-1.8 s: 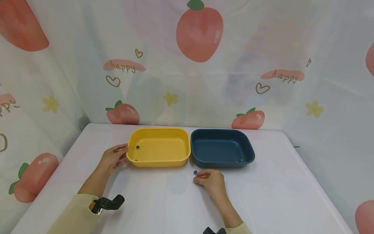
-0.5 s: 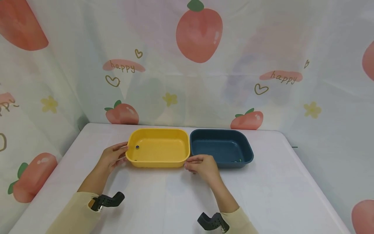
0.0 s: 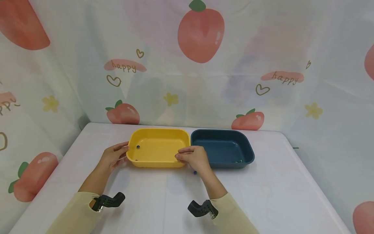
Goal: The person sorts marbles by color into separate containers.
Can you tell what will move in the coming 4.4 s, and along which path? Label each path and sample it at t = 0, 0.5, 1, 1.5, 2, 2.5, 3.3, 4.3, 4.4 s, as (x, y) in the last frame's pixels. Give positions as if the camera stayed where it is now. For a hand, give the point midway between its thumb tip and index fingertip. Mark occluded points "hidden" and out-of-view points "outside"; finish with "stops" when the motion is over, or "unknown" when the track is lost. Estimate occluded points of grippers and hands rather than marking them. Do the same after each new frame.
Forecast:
blue glass marble: (176, 156) (136, 159) stops
right hand: (184, 154) (181, 154) (183, 158) (198, 167) (204, 170) stops

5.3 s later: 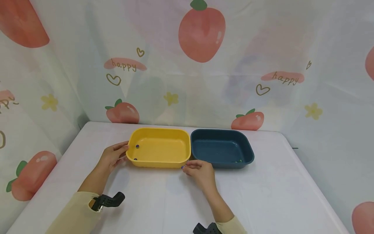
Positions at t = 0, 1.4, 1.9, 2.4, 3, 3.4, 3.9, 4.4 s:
blue glass marble: (182, 168) (171, 156) (151, 140) (151, 140) hidden hidden hidden hidden
right hand: (191, 165) (179, 155) (179, 156) (185, 161) (195, 166) (195, 164) (194, 162) (193, 160)

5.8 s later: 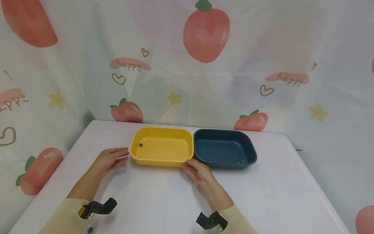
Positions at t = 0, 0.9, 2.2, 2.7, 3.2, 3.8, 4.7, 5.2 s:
blue glass marble: (90, 229) (90, 229) hidden hidden hidden (107, 203) (132, 162) (141, 152)
left hand: (135, 149) (109, 181) unknown

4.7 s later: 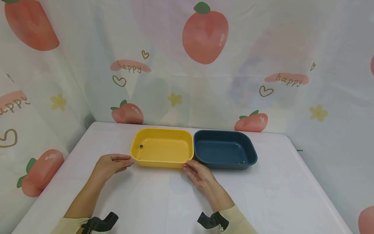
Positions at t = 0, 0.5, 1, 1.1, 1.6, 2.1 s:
blue glass marble: (133, 162) (141, 152) (148, 154) (148, 154) (148, 154) hidden
left hand: (139, 159) (147, 150) (149, 147) stops

